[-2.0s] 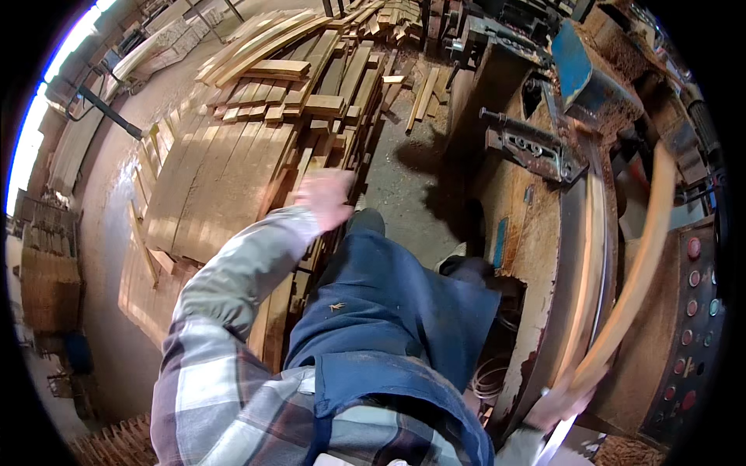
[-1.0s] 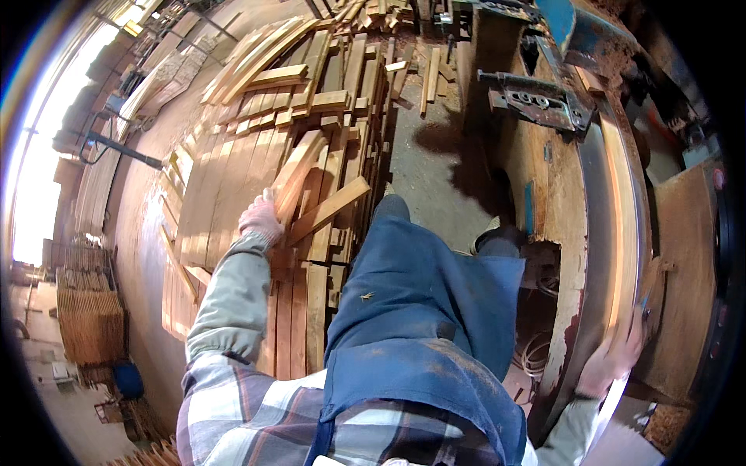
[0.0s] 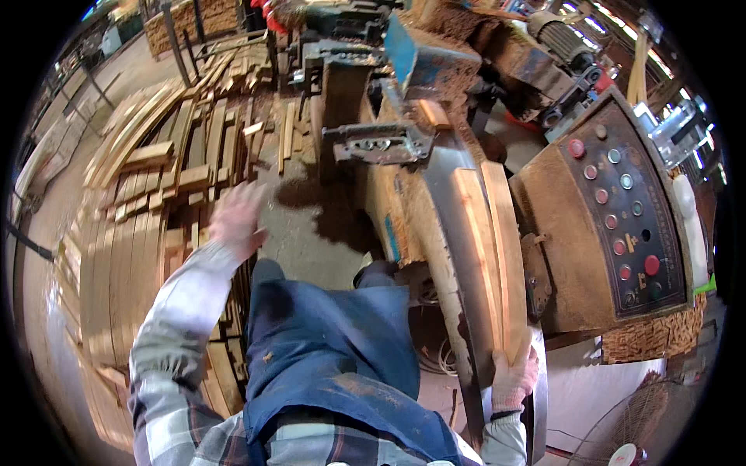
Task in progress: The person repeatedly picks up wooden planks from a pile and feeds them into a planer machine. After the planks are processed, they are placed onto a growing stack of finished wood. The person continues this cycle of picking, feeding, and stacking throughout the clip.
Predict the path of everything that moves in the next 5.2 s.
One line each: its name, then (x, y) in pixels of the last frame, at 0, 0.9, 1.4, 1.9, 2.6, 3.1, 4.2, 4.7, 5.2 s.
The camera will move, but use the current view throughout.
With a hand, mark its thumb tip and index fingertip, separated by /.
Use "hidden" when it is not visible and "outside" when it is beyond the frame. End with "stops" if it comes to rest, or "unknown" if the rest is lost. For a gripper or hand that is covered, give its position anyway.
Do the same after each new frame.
wooden plank: (476, 256) (445, 124) hidden hidden hidden hidden hidden hidden hidden
wooden plank: (507, 256) (484, 254) (457, 153) (452, 134) hidden hidden hidden hidden hidden
wooden plank: hidden hidden (216, 263) (464, 252) (455, 149) (444, 120) hidden hidden hidden
wooden plank: hidden (153, 263) (204, 253) (474, 247) (494, 103) (479, 233) (400, 121) hidden hidden
wooden plank: hidden hidden hidden hidden hidden hidden (453, 276) (457, 172) (435, 126)
wooden plank: hidden hidden hidden hidden (136, 264) (139, 259) (477, 267) (522, 109) (475, 252)
wooden plank: hidden hidden hidden hidden hidden hidden (121, 287) (123, 278) (133, 276)
left hand: (263, 232)/(265, 184) (159, 294)/(141, 276) (188, 278)/(191, 243) (377, 176)/(408, 152) (156, 291)/(131, 268) (145, 290)/(131, 273) (349, 203)/(330, 155) (136, 288)/(118, 266) (145, 322)/(128, 297)
right hand: (496, 358)/(530, 332) (489, 351)/(509, 325) (468, 217)/(472, 196) (481, 352)/(513, 311) (482, 194)/(513, 173) (490, 324)/(493, 303) (486, 355)/(510, 317) (502, 197)/(531, 182) (496, 335)/(508, 317)

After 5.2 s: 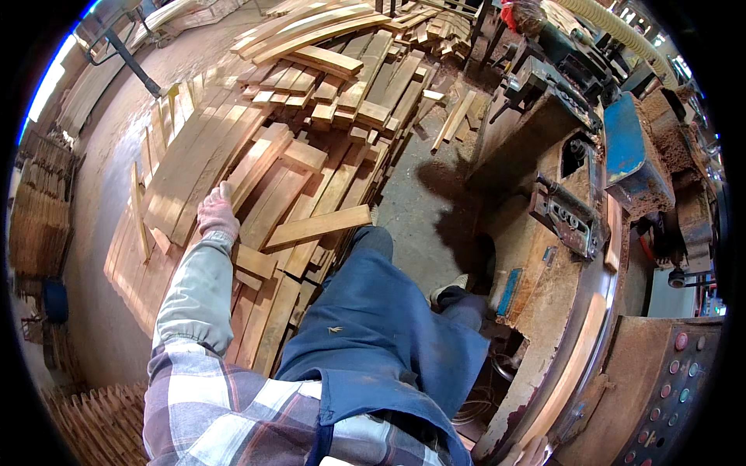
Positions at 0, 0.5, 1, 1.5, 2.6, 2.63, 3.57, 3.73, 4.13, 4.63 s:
wooden plank: (571, 367) (610, 259) (625, 256) hidden hidden hidden hidden hidden hidden hidden
wooden plank: (256, 178) (322, 217) (542, 272) (593, 325) (619, 222) (619, 222) hidden hidden hidden hidden
wooden plank: (247, 172) (311, 220) (563, 281) (636, 355) (605, 309) (604, 300) (616, 219) hidden hidden hidden
wooden plank: hidden hidden hidden hidden (272, 191) (269, 201) (554, 394) (577, 356) (605, 189) hidden
wooden plank: hidden hidden hidden hidden (270, 178) (266, 188) (565, 399) (616, 368) (681, 204) (612, 263)
wooden plank: hidden hidden hidden hidden hidden hidden hidden hidden (175, 148) (183, 167)
left hand: (229, 216)/(224, 183) (300, 212)/(327, 190) (564, 290)/(590, 303) (292, 149)/(285, 110) (235, 214)/(238, 179) (242, 214)/(249, 178) (435, 152)/(452, 110) (278, 116)/(264, 91) (174, 149)/(164, 158) (197, 171)/(185, 182)
right hand: (528, 436)/(547, 428) (593, 320)/(605, 306) (521, 400)/(572, 374) (560, 416)/(589, 420) (568, 384)/(583, 369) (572, 374)/(587, 359) (495, 465)/outside (546, 430)/(570, 436) (601, 289)/(619, 289) (543, 317)/(565, 305)

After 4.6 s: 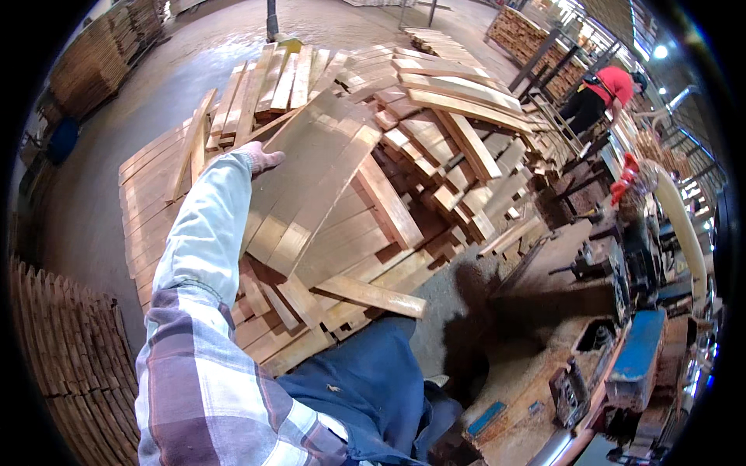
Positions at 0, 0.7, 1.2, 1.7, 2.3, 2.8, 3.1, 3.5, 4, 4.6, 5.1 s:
wooden plank: (579, 437) (564, 450) hidden hidden hidden hidden hidden hidden hidden hidden hidden
wooden plank: hidden (418, 247) (555, 453) outside (575, 432) (597, 408) hidden hidden hidden hidden hidden
wooden plank: (274, 146) (406, 273) outside outside (625, 432) outside (570, 453) (585, 446) hidden hidden hidden
wooden plank: hidden hidden hidden hidden hidden (296, 157) (392, 214) (534, 357) outside (581, 419) (603, 404)
wooden plank: hidden hidden hidden hidden (290, 159) (326, 188) (451, 290) (558, 400) outside (581, 444) outside
left hand: (283, 157)/(260, 156) (427, 259)/(422, 248) outside/(538, 451) (306, 162)/(285, 143) (280, 156)/(268, 156) (314, 155)/(319, 158) (415, 249)/(418, 234) (537, 422)/(533, 409) (482, 390)/(486, 364) (290, 160)/(280, 158) (295, 167)/(291, 167)
right hand: (510, 454)/(529, 451) outside/(557, 463) outside outside outside outside outside (484, 462)/(531, 449) outside outside outside

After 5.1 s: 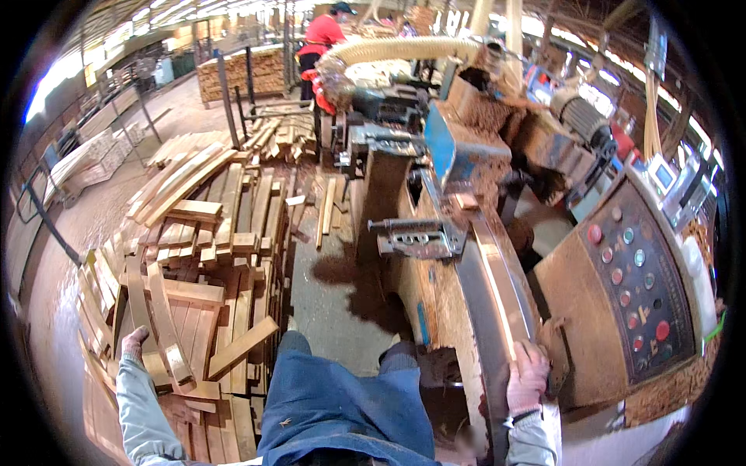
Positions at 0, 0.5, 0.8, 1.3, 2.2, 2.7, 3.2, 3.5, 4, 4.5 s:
wooden plank: (504, 291) (477, 246) (477, 246) hidden hidden hidden hidden hidden hidden hidden
wooden plank: (138, 317) (302, 278) (493, 336) (477, 250) hidden hidden hidden hidden hidden hidden
wooden plank: (141, 309) (296, 287) (501, 343) (518, 207) (486, 262) (409, 249) (409, 249) hidden hidden hidden
wooden plank: hidden hidden hidden hidden (178, 333) (352, 281) (509, 343) (491, 253) (474, 223) hidden
wooden plank: (167, 320) (167, 320) (167, 320) (155, 317) (173, 322) (336, 285) (528, 332) (527, 202) (510, 333) (494, 258)
left hand: (141, 328)/(142, 331) (333, 299)/(327, 290) (432, 348)/(429, 319) (184, 314)/(172, 304) (167, 317)/(177, 326) (390, 308)/(382, 298) (309, 323)/(299, 303) (172, 369)/(164, 347) (168, 393)/(165, 375) (169, 395)/(166, 388)
right hand: (511, 365)/(518, 345) (399, 346)/(412, 300) (502, 429)/(529, 396) (499, 290)/(529, 269) (513, 337)/(515, 318) (412, 368)/(418, 320) (523, 418)/(552, 392) (519, 294)/(542, 278) (516, 421)/(537, 399) (508, 317)/(512, 299)

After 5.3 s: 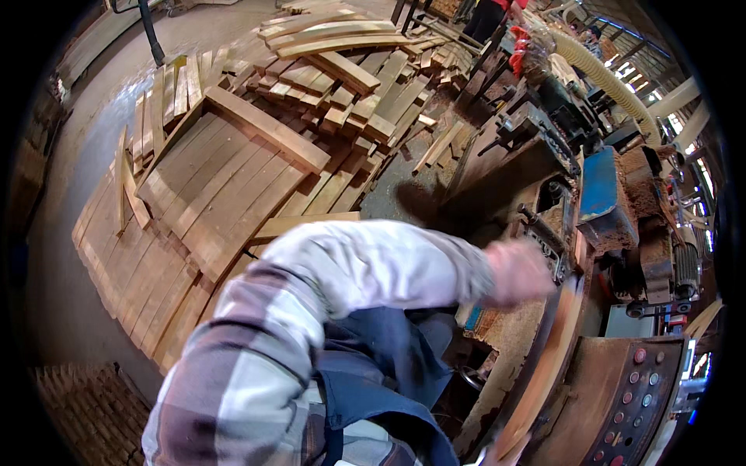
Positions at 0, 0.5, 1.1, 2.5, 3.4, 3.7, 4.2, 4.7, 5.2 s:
wooden plank: (536, 367) (561, 320) (575, 258) hidden hidden hidden hidden hidden hidden
wooden plank: (548, 367) (623, 330) (543, 371) hidden hidden hidden hidden hidden hidden
wooden plank: hidden (249, 143) (244, 180) (544, 352) (576, 248) hidden hidden hidden hidden
wooden plank: (268, 128) (265, 126) (254, 162) (587, 363) (535, 373) (566, 302) (575, 285) (575, 285) hidden
wooden plank: hidden hidden hidden hidden (266, 189) (258, 211) (490, 234) (536, 368) (574, 282)
wooden plank: hidden hidden hidden (245, 213) (263, 184) (257, 206) (508, 247) (560, 379) (603, 284)
left hand: (523, 290)/(525, 287) (252, 133)/(259, 117) (246, 180)/(246, 160) (340, 243)/(329, 201) (229, 242)/(231, 206) (222, 261)/(223, 228) (502, 323)/(493, 265) (282, 207)/(270, 169) (243, 192)/(246, 171)
right hand: (500, 438)/(527, 428) (570, 369)/(585, 375) (504, 432)/(521, 425) (519, 423)/(545, 427) (495, 447)/(512, 438) (542, 369)/(554, 361) (465, 345)/(506, 313) (496, 442)/(524, 438) (555, 349)/(577, 344)

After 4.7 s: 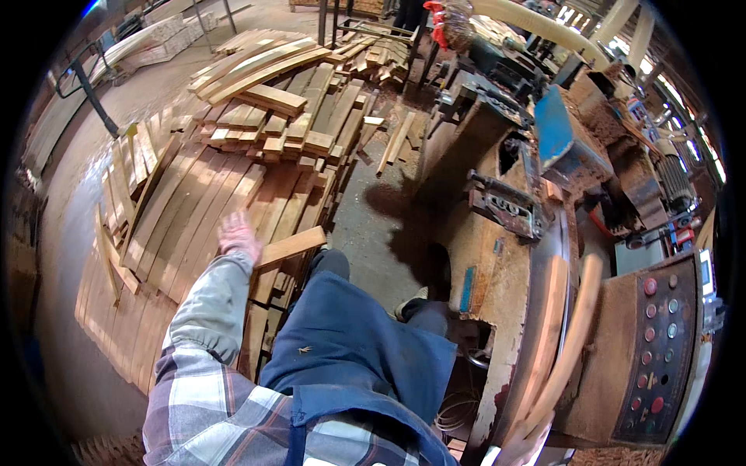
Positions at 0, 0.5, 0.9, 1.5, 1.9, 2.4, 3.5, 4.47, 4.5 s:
wooden plank: (544, 338) (563, 240) (558, 208) hidden hidden hidden hidden hidden hidden
wooden plank: (574, 344) (593, 233) (543, 349) (563, 250) (563, 250) hidden hidden hidden hidden
wooden plank: hidden hidden (248, 216) (354, 221) (535, 338) (563, 269) hidden hidden hidden
wooden plank: (231, 221) (231, 221) (241, 210) (365, 216) (544, 331) (629, 268) (557, 234) hidden hidden
wooden plank: hidden hidden hidden hidden hidden hidden (230, 240) (552, 347) (551, 335)
wooden plank: hidden hidden hidden hidden (204, 233) (203, 224) (201, 237) (586, 341) (596, 335)
left hand: (260, 241)/(241, 208) (223, 235)/(222, 216) (223, 251)/(219, 217) (381, 212)/(373, 193) (525, 305)/(522, 248) (223, 235)/(206, 209) (218, 259)/(209, 234) (198, 181)/(183, 180) (181, 186)/(166, 187)
right hand: (522, 423)/(552, 413) (561, 313)/(583, 302) (516, 435)/(528, 424) (514, 292)/(532, 267) (506, 431)/(546, 403) (576, 330)/(603, 331) (556, 298)/(568, 289) (525, 442)/(553, 439) (529, 440)/(557, 438)

